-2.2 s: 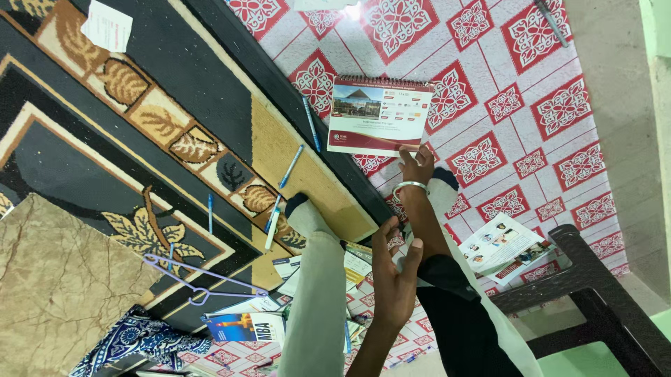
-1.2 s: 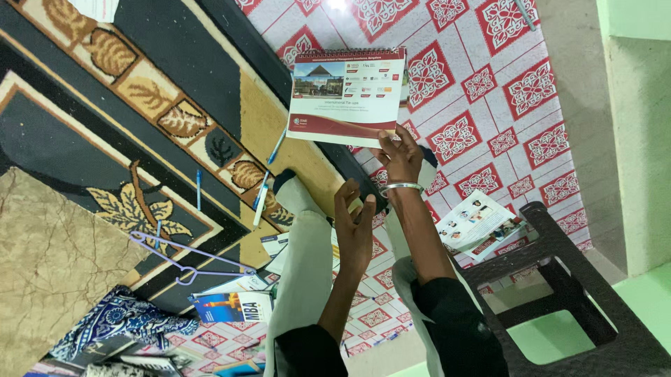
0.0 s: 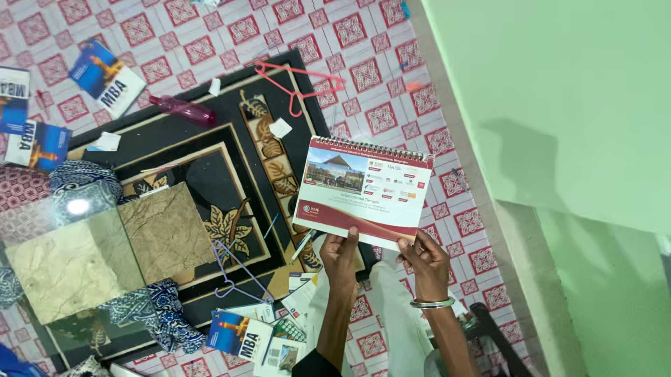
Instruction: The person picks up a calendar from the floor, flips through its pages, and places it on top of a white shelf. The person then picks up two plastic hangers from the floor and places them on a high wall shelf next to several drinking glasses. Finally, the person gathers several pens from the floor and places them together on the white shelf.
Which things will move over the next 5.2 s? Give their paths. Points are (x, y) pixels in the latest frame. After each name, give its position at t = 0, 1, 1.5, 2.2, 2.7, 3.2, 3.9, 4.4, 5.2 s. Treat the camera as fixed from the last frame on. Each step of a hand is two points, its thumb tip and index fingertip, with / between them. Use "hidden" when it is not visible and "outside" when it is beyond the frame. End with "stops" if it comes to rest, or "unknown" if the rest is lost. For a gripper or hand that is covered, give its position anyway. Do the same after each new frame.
spiral-bound desk calendar: (364, 193) (305, 331) outside hidden hidden hidden hidden hidden hidden
left hand: (353, 232)/(354, 223) outside/(291, 316) outside/(85, 262) outside outside outside unknown

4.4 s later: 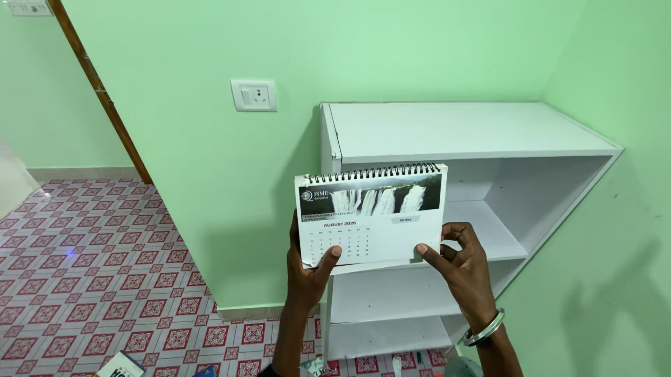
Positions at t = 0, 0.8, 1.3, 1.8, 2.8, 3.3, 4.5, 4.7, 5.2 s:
spiral-bound desk calendar: (370, 217) (405, 79) (388, 85) (374, 80) stops
left hand: (339, 247)/(310, 210) (371, 98)/(346, 87) (357, 115)/(342, 105) (342, 108)/(326, 99) (343, 106)/(326, 92) (339, 115)/(325, 100) (352, 106)/(331, 83) stops
right hand: (420, 250)/(437, 234) (448, 111)/(462, 107) (417, 111)/(424, 104) (398, 108)/(409, 108) (401, 105)/(411, 99) (407, 106)/(413, 107) stops

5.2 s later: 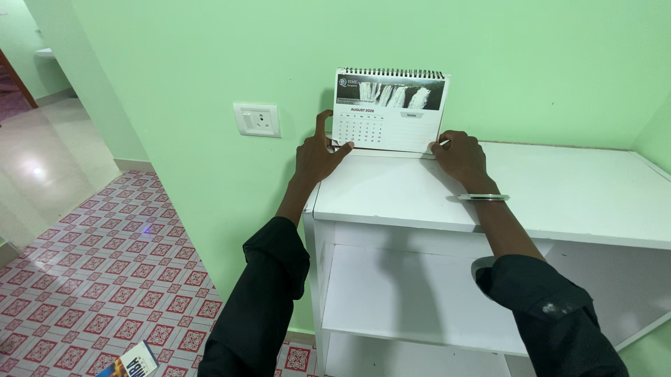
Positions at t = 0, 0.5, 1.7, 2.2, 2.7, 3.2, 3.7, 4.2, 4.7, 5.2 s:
left hand: (350, 146)/(329, 113) (351, 147)/(330, 111) (342, 142)/(331, 117) (344, 149)/(333, 140) (344, 149)/(328, 138) (345, 151)/(335, 151) (355, 178)/(336, 167) (354, 349)/(323, 308) outside outside
right hand: (432, 147)/(439, 148) (429, 147)/(439, 149) (425, 151)/(442, 152) (424, 152)/(441, 152) (425, 156)/(441, 152) (425, 159)/(447, 157) (411, 197)/(427, 190) (324, 350)/(320, 306) outside outside

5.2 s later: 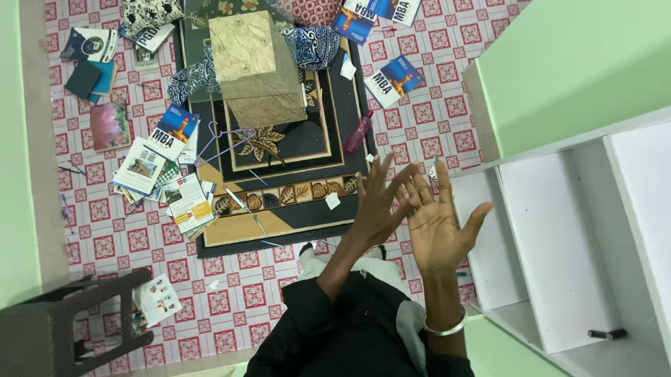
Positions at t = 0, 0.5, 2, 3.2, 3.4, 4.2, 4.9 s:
pink plastic hanger: (384, 204) (384, 204) (384, 204) (384, 204) (366, 192) (290, 182) (146, 197)
left hand: (417, 205)/(412, 170) (348, 255)/(356, 209) (372, 234)/(357, 220) (361, 231)/(358, 230) (363, 236)/(361, 237) (335, 236)/(330, 231) (234, 237)/(234, 236)
right hand: (489, 208)/(437, 164) (376, 218)/(356, 198) (383, 209)/(352, 219) (379, 221)/(384, 215) (383, 226)/(387, 216) (325, 217)/(327, 217) (234, 211)/(239, 215)

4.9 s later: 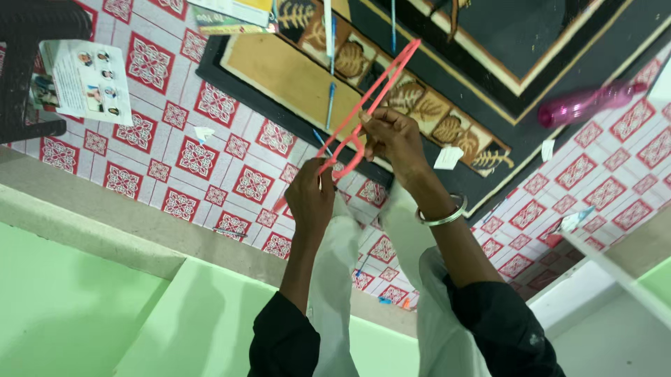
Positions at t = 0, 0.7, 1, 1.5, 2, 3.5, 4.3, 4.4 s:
pink plastic hanger: (367, 108) outside outside (284, 50) (274, 333) hidden hidden hidden
left hand: (328, 165)/(327, 159) (317, 16)/(321, 19) (326, 36)/(329, 40) (283, 93)/(293, 88) outside unknown
right hand: (368, 117)/(368, 130) outside outside outside outside unknown

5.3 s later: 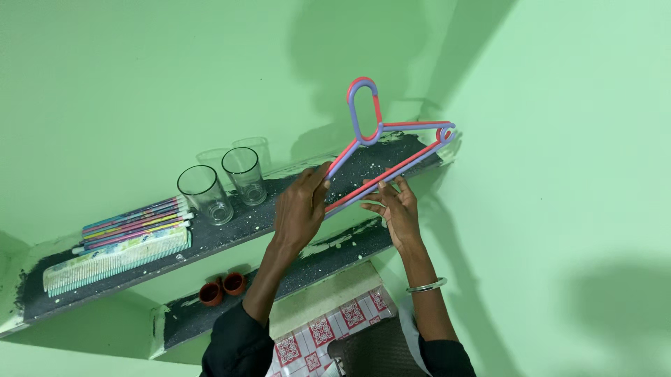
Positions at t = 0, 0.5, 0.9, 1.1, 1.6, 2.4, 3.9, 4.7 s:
pink plastic hanger: (380, 157) (371, 128) (369, 121) (368, 123) (364, 127) (365, 131) (340, 149) hidden
purple plastic hanger: (381, 161) (371, 131) (370, 124) (369, 127) (364, 130) (366, 134) (339, 152) hidden
left hand: (325, 182)/(329, 164) (320, 143)/(322, 128) (320, 141)/(324, 121) (310, 143)/(320, 122) (312, 141)/(320, 122) (318, 151)/(316, 128) outside outside
right hand: (381, 184)/(383, 176) (372, 162)/(385, 141) (362, 167)/(370, 144) (358, 159)/(361, 139) (353, 158)/(355, 146) (359, 156)/(361, 147) outside/(382, 371) outside

